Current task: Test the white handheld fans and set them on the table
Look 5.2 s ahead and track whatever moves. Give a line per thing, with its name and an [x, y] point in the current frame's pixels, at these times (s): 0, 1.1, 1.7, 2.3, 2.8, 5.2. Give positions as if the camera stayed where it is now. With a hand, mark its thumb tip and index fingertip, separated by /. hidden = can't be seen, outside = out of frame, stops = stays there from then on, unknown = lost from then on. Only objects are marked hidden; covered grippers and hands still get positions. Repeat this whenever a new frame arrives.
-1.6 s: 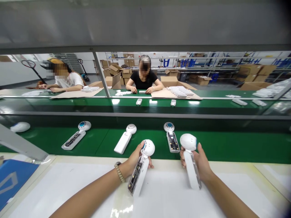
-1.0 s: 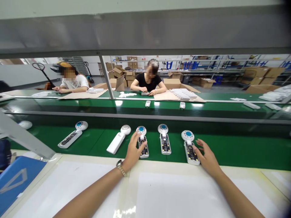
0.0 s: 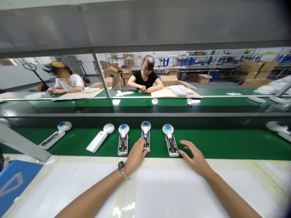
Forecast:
white handheld fan: [145, 136] [178, 155] [179, 155] [169, 167] [169, 170] [66, 142]
left hand: [148, 149]/[147, 146] [163, 176]/[168, 164] [161, 174]/[167, 161] [158, 161]/[160, 147] [156, 162]/[159, 146] [154, 166]/[160, 151]
right hand: [182, 151]/[181, 143] [178, 154]/[173, 150] [177, 154]/[173, 150] [170, 176]/[163, 161] [170, 180]/[161, 165] unknown

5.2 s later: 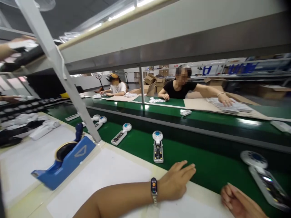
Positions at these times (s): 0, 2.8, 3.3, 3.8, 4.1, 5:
white handheld fan: [265, 180] [265, 180] [182, 149] [188, 163] [190, 166] [189, 166]
white handheld fan: hidden hidden [276, 196] [252, 192] [234, 182] [233, 183]
left hand: [185, 185]/[196, 172] [191, 178]/[185, 157] [187, 153]/[181, 143] [192, 167]/[189, 160] [192, 174]/[191, 162] [193, 174]/[190, 161]

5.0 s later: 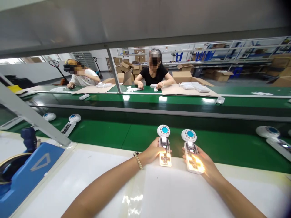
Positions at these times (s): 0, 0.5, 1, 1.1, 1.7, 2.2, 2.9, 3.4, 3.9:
white handheld fan: [165, 146] [165, 145] [165, 145] [166, 145] [167, 145] [169, 146] [154, 133] [97, 129] [97, 129]
white handheld fan: [192, 151] [193, 151] [193, 151] [193, 151] [194, 151] [196, 152] [198, 151] [195, 142] [195, 142]
left hand: [168, 152]/[166, 142] [167, 152]/[165, 141] [167, 153]/[166, 142] [167, 153]/[166, 142] [167, 153]/[166, 141] [170, 150]/[169, 140] [154, 130]/[151, 128] [156, 136]/[158, 131] [163, 148]/[170, 148]
right hand: [191, 151]/[189, 145] [191, 152]/[189, 145] [190, 153]/[189, 143] [191, 153]/[189, 143] [191, 154]/[189, 143] [194, 156]/[188, 144] [192, 148]/[188, 144] [196, 147]/[197, 138] [202, 154]/[198, 156]

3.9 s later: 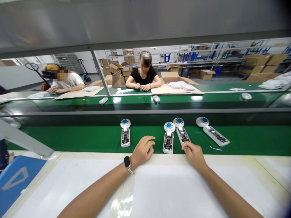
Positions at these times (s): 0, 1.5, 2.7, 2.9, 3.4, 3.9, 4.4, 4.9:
white handheld fan: [182, 131] [182, 131] [143, 129] [139, 130] [151, 135] [149, 141] stops
white handheld fan: [212, 131] [212, 131] [164, 130] [171, 127] [169, 133] [165, 138] stops
left hand: [151, 147]/[157, 146] [151, 145]/[156, 144] [145, 138]/[141, 130] [142, 136]/[138, 130] [146, 137]/[149, 136] [151, 143]/[150, 136] [152, 146]/[151, 137] [154, 144]/[152, 136]
right hand: [187, 149]/[184, 151] [189, 144]/[186, 140] [166, 136]/[171, 133] [176, 131]/[176, 131] [171, 135]/[169, 133] [166, 140]/[164, 136] [163, 140]/[163, 138] [163, 140]/[162, 138]

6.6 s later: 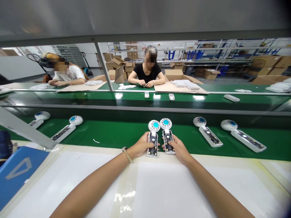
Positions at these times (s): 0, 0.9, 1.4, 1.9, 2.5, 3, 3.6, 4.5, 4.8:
white handheld fan: [153, 139] [153, 139] [148, 147] [113, 164] [26, 178] stops
white handheld fan: [168, 136] [168, 136] [170, 149] [129, 168] [45, 180] stops
white handheld fan: [207, 131] [207, 131] [207, 131] [207, 131] [207, 131] [155, 130] [145, 139] stops
white handheld fan: [242, 135] [242, 135] [242, 135] [242, 135] [242, 135] [183, 133] [173, 133] [170, 134] [170, 135]
left hand: [157, 146]/[154, 134] [157, 146]/[154, 135] [152, 134]/[157, 142] [120, 145]/[122, 148] [107, 175]/[106, 159] [159, 130]/[152, 129] [148, 136]/[146, 133] [149, 142]/[148, 135] [149, 142]/[148, 135]
right hand: [167, 141]/[166, 136] [167, 142]/[166, 136] [172, 139]/[166, 141] [123, 161]/[126, 157] [131, 152]/[127, 142] [185, 134]/[186, 133] [174, 132]/[172, 129] [172, 137]/[169, 134] [171, 138]/[169, 134]

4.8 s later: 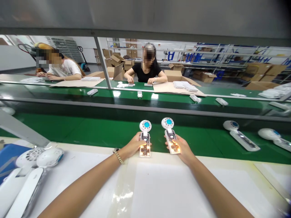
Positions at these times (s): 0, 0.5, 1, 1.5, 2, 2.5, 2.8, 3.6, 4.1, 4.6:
white handheld fan: [145, 139] [146, 138] [146, 139] [146, 138] [146, 138] [146, 138] [147, 138] [89, 177] [60, 169] [60, 169]
white handheld fan: [171, 136] [172, 136] [171, 136] [171, 136] [170, 136] [170, 136] [170, 136] [113, 174] [78, 177] [78, 177]
white handheld fan: [240, 135] [240, 135] [240, 135] [240, 135] [240, 135] [240, 135] [240, 135] [240, 135] [240, 135] [170, 129]
white handheld fan: [277, 139] [277, 139] [277, 139] [277, 139] [277, 139] [277, 139] [277, 139] [277, 139] [277, 139] [208, 136]
left hand: [148, 142]/[147, 135] [149, 141]/[148, 135] [148, 143]/[147, 135] [148, 144]/[147, 134] [148, 145]/[147, 134] [149, 145]/[147, 134] [148, 143]/[148, 132] [103, 157]/[100, 148] [150, 153]/[149, 147] [170, 129]/[166, 123]
right hand: [171, 138]/[168, 134] [171, 138]/[169, 134] [171, 138]/[169, 134] [170, 141]/[169, 135] [170, 141]/[169, 135] [171, 141]/[169, 134] [171, 143]/[168, 134] [110, 170]/[110, 160] [173, 144]/[168, 138] [200, 138]/[202, 140]

